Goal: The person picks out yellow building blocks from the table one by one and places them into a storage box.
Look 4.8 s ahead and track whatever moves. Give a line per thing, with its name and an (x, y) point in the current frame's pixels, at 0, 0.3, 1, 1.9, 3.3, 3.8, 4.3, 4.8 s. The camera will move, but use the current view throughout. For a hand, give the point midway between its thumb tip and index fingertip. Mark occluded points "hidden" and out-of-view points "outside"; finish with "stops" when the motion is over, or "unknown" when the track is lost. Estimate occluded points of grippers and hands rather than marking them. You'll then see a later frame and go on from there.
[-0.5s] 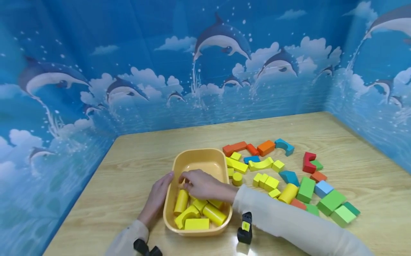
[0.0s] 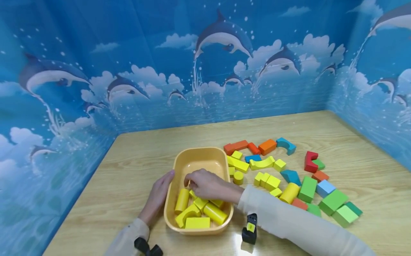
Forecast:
yellow wavy block: (262, 164) (262, 164) (262, 164) (258, 164) (209, 180) stops
right hand: (188, 187) (185, 191) (203, 162) (260, 166) (212, 175) (212, 178) (211, 180) (209, 169)

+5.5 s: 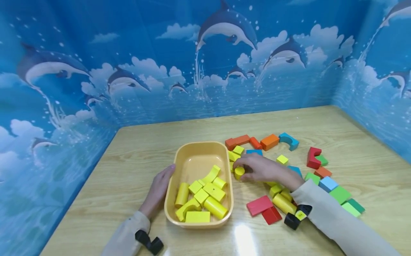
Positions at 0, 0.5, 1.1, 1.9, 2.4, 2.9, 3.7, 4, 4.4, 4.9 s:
short yellow cylinder block: (240, 173) (233, 159) (217, 173) (217, 175) (217, 174) hidden hidden hidden (219, 173) (219, 173)
right hand: (236, 175) (226, 161) (216, 171) (216, 171) (211, 167) (211, 172) (213, 176) (210, 173) (212, 158) (233, 152)

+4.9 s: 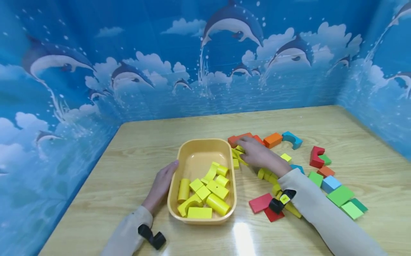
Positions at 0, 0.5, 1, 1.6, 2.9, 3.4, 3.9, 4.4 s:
yellow cube block: (240, 149) (244, 151) (242, 143) (200, 168) (196, 176) stops
long yellow rectangular block: (240, 156) (240, 156) (240, 156) (240, 156) hidden (236, 151) (235, 140) (211, 154)
right hand: (237, 150) (244, 156) (238, 146) (196, 170) (231, 156) (240, 156) (244, 145) (219, 154)

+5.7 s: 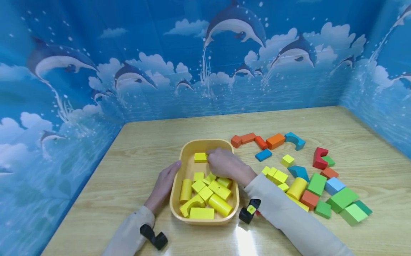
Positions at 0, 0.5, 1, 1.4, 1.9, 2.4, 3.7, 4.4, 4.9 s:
small yellow block: (272, 174) (271, 174) (271, 175) (270, 175) (273, 173) (266, 164) (222, 157) stops
right hand: (209, 166) (212, 164) (254, 172) (269, 177) (267, 170) (260, 162) (220, 150) (233, 150) (233, 158)

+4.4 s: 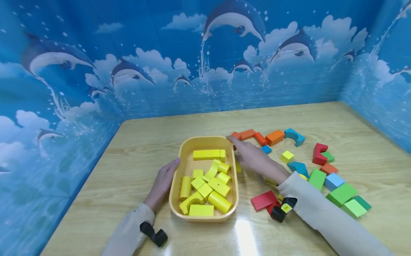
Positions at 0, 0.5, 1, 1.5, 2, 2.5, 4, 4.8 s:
small yellow block: (238, 167) (239, 166) (240, 162) (225, 149) (203, 154) (193, 150) (191, 154) (191, 154)
right hand: (232, 147) (232, 155) (234, 152) (219, 153) (198, 161) (190, 153) (214, 145) (289, 169)

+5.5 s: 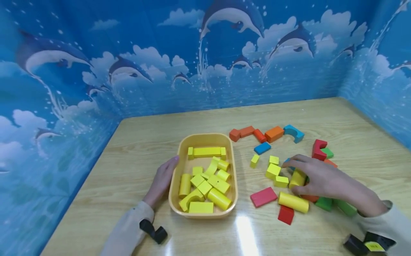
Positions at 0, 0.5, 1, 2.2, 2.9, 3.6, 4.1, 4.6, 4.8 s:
yellow cylinder block: (297, 180) (252, 160) (200, 167) (188, 166) stops
long yellow cylinder block: (293, 202) (293, 202) (293, 202) (293, 202) (293, 202) (294, 198) (283, 186) (218, 150) (205, 151)
right hand: (285, 180) (244, 163) (194, 170) (183, 165) (238, 158) (279, 195) (272, 186) (212, 152) (199, 153)

